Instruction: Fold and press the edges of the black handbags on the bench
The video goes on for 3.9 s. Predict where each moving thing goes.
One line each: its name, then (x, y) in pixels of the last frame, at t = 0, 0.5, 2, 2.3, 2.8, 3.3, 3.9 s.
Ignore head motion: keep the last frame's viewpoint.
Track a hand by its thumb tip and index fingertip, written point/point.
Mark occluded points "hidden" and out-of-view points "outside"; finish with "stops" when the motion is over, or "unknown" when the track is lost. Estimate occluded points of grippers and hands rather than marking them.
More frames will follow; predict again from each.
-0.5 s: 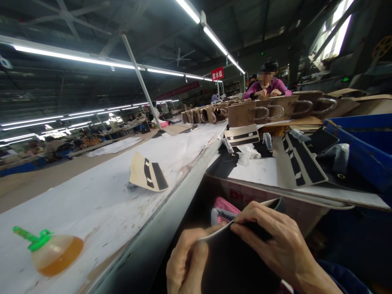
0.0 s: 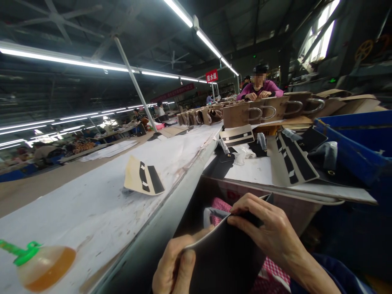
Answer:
black handbag panel with wrapped handle: (225, 257) (221, 251) (234, 248) (228, 238) (222, 233) (245, 245) (243, 237)
beige lining panel with black strips: (213, 231) (202, 222) (256, 190) (247, 185) (229, 189) (241, 196) (239, 192)
right hand: (230, 212)/(232, 215) (223, 211)/(217, 217) (229, 209)/(221, 216) (214, 212)/(213, 217) (247, 198)/(250, 197) (251, 196)/(253, 203) (250, 192)/(251, 198)

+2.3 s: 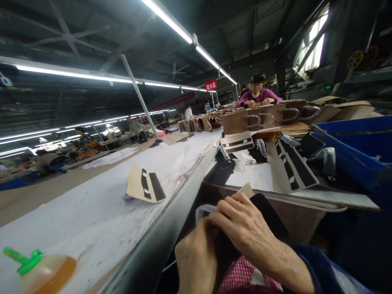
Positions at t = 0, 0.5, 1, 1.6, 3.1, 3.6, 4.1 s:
black handbag panel with wrapped handle: (228, 245) (222, 240) (244, 251) (242, 243) (249, 249) (255, 255) (252, 252)
beige lining panel with black strips: (245, 191) (228, 196) (239, 202) (238, 198) (240, 207) (244, 219) (239, 221)
left hand: (210, 226)/(213, 222) (196, 234)/(199, 215) (213, 250)/(220, 229) (209, 234)/(219, 231) unknown
right hand: (214, 219)/(213, 223) (245, 204)/(249, 203) (249, 203)/(251, 209) (247, 198)/(249, 204) (250, 210)/(245, 209) (250, 215)/(250, 224) (244, 216)/(243, 231)

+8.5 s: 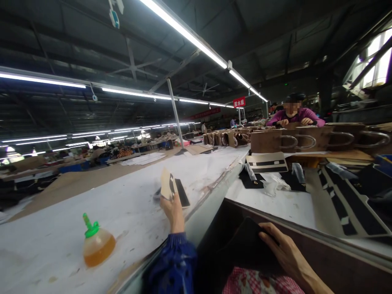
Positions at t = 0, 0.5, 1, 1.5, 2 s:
black handbag panel with wrapped handle: (242, 249) (280, 263) (293, 282) (284, 285) (283, 286)
beige lining panel with black strips: (174, 189) (200, 212) (243, 235) (260, 242) (260, 245)
left hand: (174, 189)/(167, 188) (185, 212)/(184, 219) (245, 245)/(239, 231) (247, 260)/(243, 233) (256, 272)/(249, 239)
right hand: (259, 233)/(255, 231) (282, 231)/(273, 235) (273, 248)/(256, 238) (272, 261)/(251, 247) (275, 263)/(254, 248)

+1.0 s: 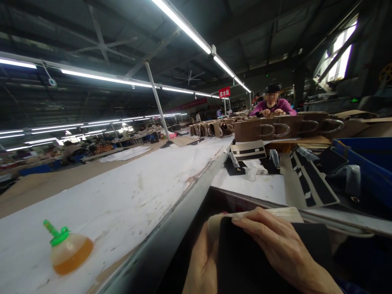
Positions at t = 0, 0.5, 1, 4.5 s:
black handbag panel with wrapped handle: (263, 257) (255, 262) (255, 263) (238, 257)
beige lining panel with black strips: (224, 219) (238, 224) (238, 227) (215, 231)
left hand: (224, 229)/(220, 216) (225, 242)/(223, 218) (233, 252)/(228, 222) (201, 244)/(205, 234)
right hand: (249, 227)/(234, 221) (248, 239)/(229, 231) (251, 241)/(231, 232) (239, 216)/(232, 223)

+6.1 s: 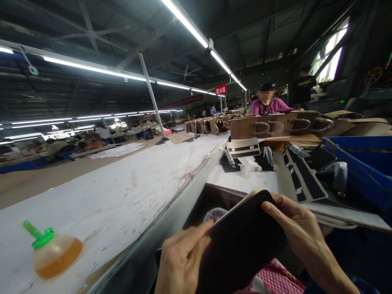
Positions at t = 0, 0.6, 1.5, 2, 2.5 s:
black handbag panel with wrapped handle: (236, 243) (255, 246) (258, 252) (267, 256) (261, 260)
beige lining panel with black strips: (240, 202) (249, 203) (249, 210) (257, 221) (256, 223)
left hand: (203, 235)/(215, 222) (217, 234)/(227, 217) (228, 231)/(237, 220) unknown
right hand: (261, 202)/(264, 209) (268, 203)/(268, 206) (264, 216)/(266, 218) (271, 220)/(281, 232) (266, 228)/(271, 239)

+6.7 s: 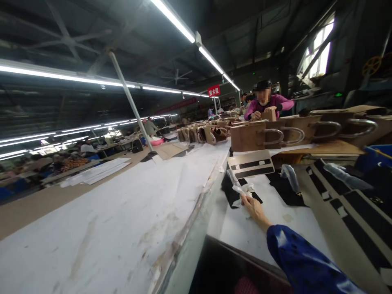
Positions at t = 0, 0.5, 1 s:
right hand: (240, 195)/(241, 197) (244, 193)/(244, 195) (245, 186)/(241, 194)

